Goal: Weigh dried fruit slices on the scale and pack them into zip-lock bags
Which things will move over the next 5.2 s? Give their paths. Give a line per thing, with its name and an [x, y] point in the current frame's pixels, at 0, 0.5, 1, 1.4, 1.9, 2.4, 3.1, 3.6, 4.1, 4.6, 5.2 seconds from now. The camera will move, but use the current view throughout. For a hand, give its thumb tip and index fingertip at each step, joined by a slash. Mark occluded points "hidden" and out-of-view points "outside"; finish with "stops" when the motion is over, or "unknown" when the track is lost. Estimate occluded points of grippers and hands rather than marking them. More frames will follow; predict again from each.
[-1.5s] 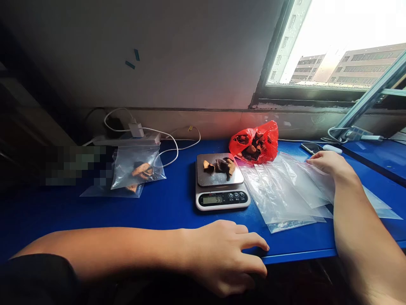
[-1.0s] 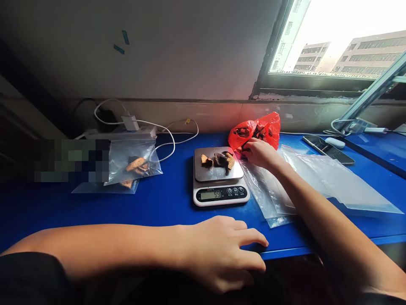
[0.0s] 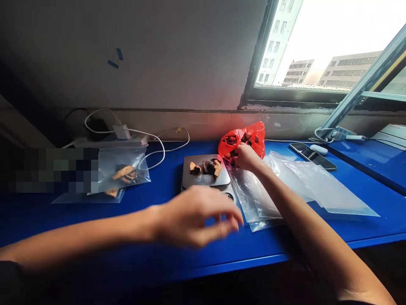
gray-brown dried fruit slice: [209, 166] [209, 163] [205, 146] [180, 278] [167, 290] [169, 290] [167, 290] [182, 258] hidden hidden [191, 233]
small dark dried fruit slice: hidden [237, 151] [235, 150] [223, 157] [217, 158] [218, 157] [213, 161] hidden hidden hidden hidden
left hand: [233, 225]/[240, 229] [227, 164]/[215, 159] [212, 142]/[213, 139] [203, 251]/[198, 237] [196, 283]/[205, 260] [195, 283]/[206, 262] [194, 285]/[207, 265] [207, 234]/[201, 229] unknown
right hand: [233, 156]/[231, 157] [245, 148]/[238, 145] [242, 148]/[236, 144] [227, 155]/[220, 153] [222, 156]/[219, 158] [220, 155]/[219, 156] [218, 157]/[218, 162] [187, 248]/[188, 223] [178, 291]/[187, 295] [167, 298]/[199, 291] [185, 239]/[197, 253]

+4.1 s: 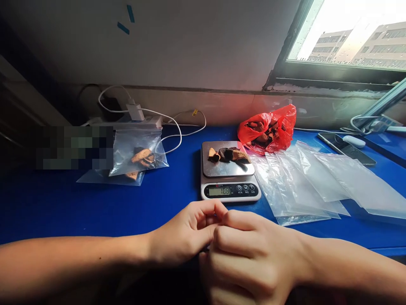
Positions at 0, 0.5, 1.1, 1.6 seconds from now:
gray-brown dried fruit slice: hidden hidden [217, 223] [256, 141]
right hand: [215, 284]/[221, 286] [206, 293]/[235, 285] [218, 232]/[230, 246] [261, 148]/[251, 146]

